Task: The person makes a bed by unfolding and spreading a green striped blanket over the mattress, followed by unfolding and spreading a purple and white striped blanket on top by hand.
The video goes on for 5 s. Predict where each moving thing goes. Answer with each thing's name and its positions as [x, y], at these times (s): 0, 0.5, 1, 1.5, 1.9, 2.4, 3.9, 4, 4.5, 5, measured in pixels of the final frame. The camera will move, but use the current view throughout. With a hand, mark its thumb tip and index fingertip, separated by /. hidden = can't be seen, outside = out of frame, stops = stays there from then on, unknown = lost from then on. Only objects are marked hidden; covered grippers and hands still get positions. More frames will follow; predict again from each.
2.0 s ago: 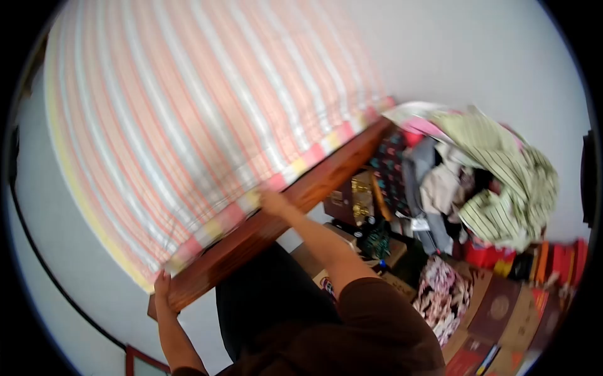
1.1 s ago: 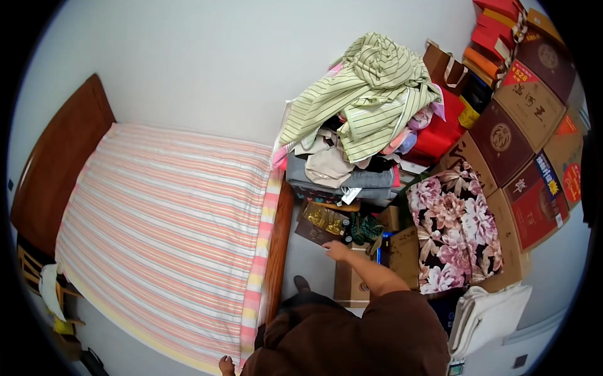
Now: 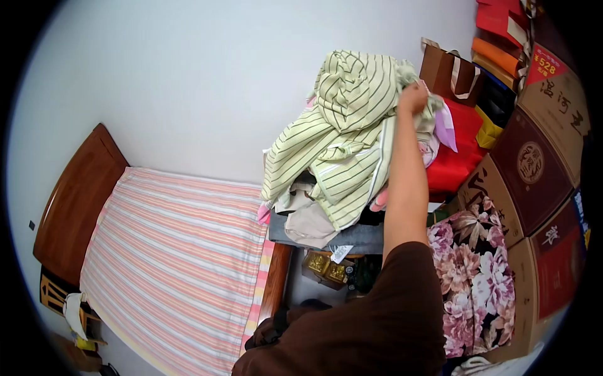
green striped blanket: [347, 127] [235, 196] [226, 289] [219, 301] [180, 300] [220, 299] outside outside [174, 324] [252, 331]
left hand: [234, 352]/[226, 348] [224, 259]/[201, 245] [203, 315]/[203, 311] [149, 312]/[149, 302] [85, 297]/[83, 287] [227, 313]/[203, 298] unknown
right hand: [411, 77]/[413, 77] [204, 292]/[204, 289] [259, 305]/[248, 288] [252, 302]/[247, 283] [230, 243]/[226, 235] [215, 299]/[211, 294] [200, 289]/[202, 296] [200, 290]/[199, 292] [158, 206]/[150, 198] [273, 274]/[278, 279]

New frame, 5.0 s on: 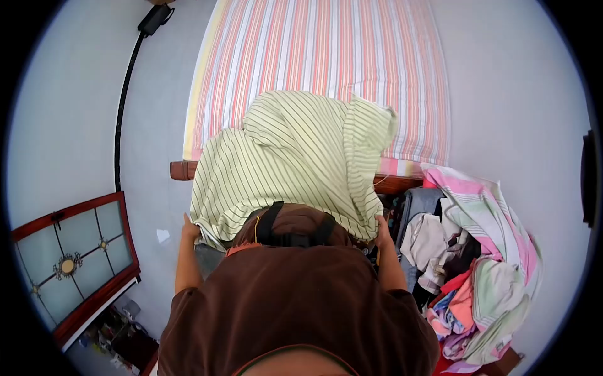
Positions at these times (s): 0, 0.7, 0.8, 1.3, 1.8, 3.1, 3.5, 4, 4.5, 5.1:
green striped blanket: [292, 164] [289, 159] [289, 155] hidden hidden [263, 45] [299, 41] [313, 54] [301, 59] [279, 48]
left hand: [203, 225]/[184, 214] [206, 251]/[204, 250] [208, 239]/[206, 241] unknown
right hand: [379, 212]/[370, 211] [346, 236]/[350, 238] [344, 233]/[350, 232] unknown

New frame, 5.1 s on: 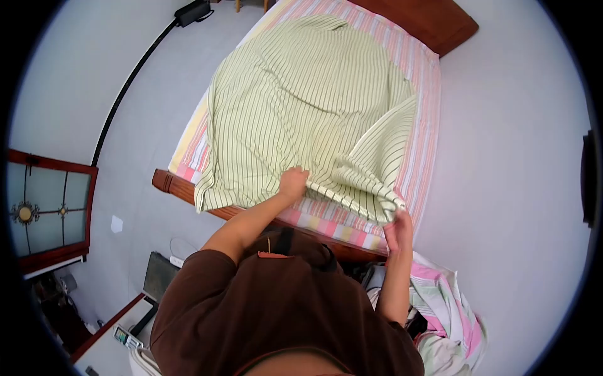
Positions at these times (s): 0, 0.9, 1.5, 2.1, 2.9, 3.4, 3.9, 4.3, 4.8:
green striped blanket: [306, 118] [305, 137] [298, 141] [296, 133] [297, 140] [299, 129] outside [411, 4] [355, 86]
left hand: [304, 182]/[304, 179] [196, 161]/[203, 155] [181, 184]/[187, 175] [188, 174]/[193, 174] [164, 226]/[162, 232] [178, 192]/[179, 192] unknown
right hand: [396, 211]/[392, 195] [471, 274]/[475, 258] [437, 262]/[436, 256] [387, 266]/[391, 268] [378, 269]/[375, 268] [354, 252]/[356, 257] unknown

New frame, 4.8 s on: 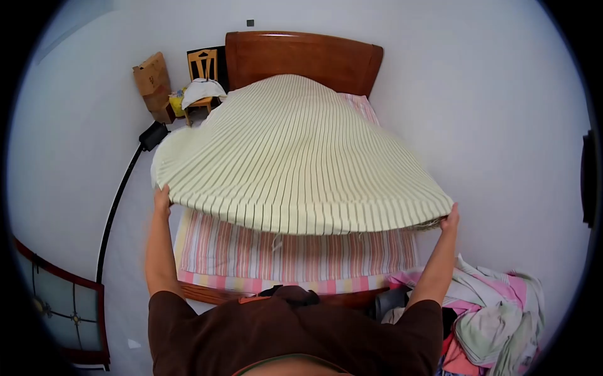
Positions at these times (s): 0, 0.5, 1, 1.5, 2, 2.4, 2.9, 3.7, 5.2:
green striped blanket: [297, 160] [301, 197] [300, 230] [298, 226] [295, 209] [295, 209] [233, 215] [204, 209] [239, 196]
left hand: [167, 185]/[168, 183] [206, 227]/[203, 229] [201, 253]/[198, 255] [232, 273]/[227, 272] [240, 320]/[238, 318] [198, 342]/[198, 340] [176, 355]/[176, 354] [143, 276]/[146, 276] [119, 219]/[121, 220]
right hand: [456, 202]/[447, 199] [412, 225]/[410, 226] [420, 251]/[418, 253] [391, 251]/[393, 253] [294, 266]/[295, 264] [227, 284]/[228, 282] [195, 271]/[196, 267] [167, 261]/[165, 262] [164, 268]/[165, 269]

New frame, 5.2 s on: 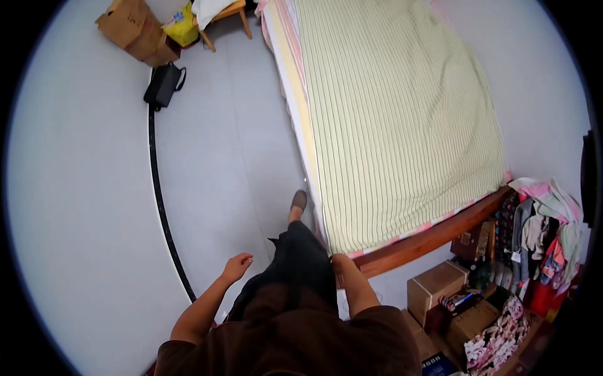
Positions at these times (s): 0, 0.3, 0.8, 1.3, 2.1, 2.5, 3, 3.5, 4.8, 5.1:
green striped blanket: [396, 127] [389, 101] [389, 101] [389, 101] [389, 101] [389, 101] [337, 13] [341, 11] [332, 0] [341, 12]
left hand: [251, 259]/[250, 256] [230, 196]/[230, 194] [181, 171]/[184, 174] [196, 42]/[197, 45] outside outside outside outside outside outside
right hand: [329, 261]/[327, 260] [321, 192]/[318, 191] [305, 107]/[304, 107] [270, 66]/[271, 68] [279, 1]/[280, 4] [283, 6]/[284, 8] [301, 17]/[306, 16] [299, 19]/[307, 19] [283, 7]/[284, 9] [286, 5]/[287, 8]

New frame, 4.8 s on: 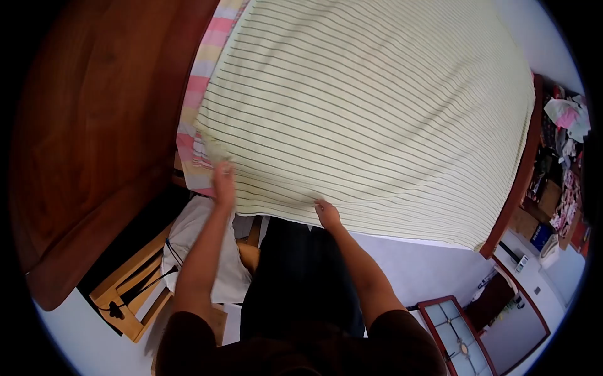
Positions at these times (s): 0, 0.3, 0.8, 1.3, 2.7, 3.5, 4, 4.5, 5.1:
green striped blanket: [367, 118] [384, 111] [432, 146] [479, 181] [375, 123] [357, 143] [367, 161] [371, 149] [368, 132]
left hand: [232, 168]/[227, 164] [231, 171]/[228, 168] [359, 150]/[356, 144] [436, 277]/[437, 276] [195, 201]/[196, 198] [172, 199]/[174, 196] [174, 192]/[174, 190] [171, 196]/[171, 195] [194, 196]/[189, 192]
right hand: [318, 207]/[316, 202] [329, 209]/[328, 204] [353, 234]/[355, 224] [383, 268]/[385, 260] [351, 239]/[350, 234] [342, 228]/[346, 212] [374, 220]/[374, 221] [385, 230]/[383, 234] [348, 203]/[367, 190]

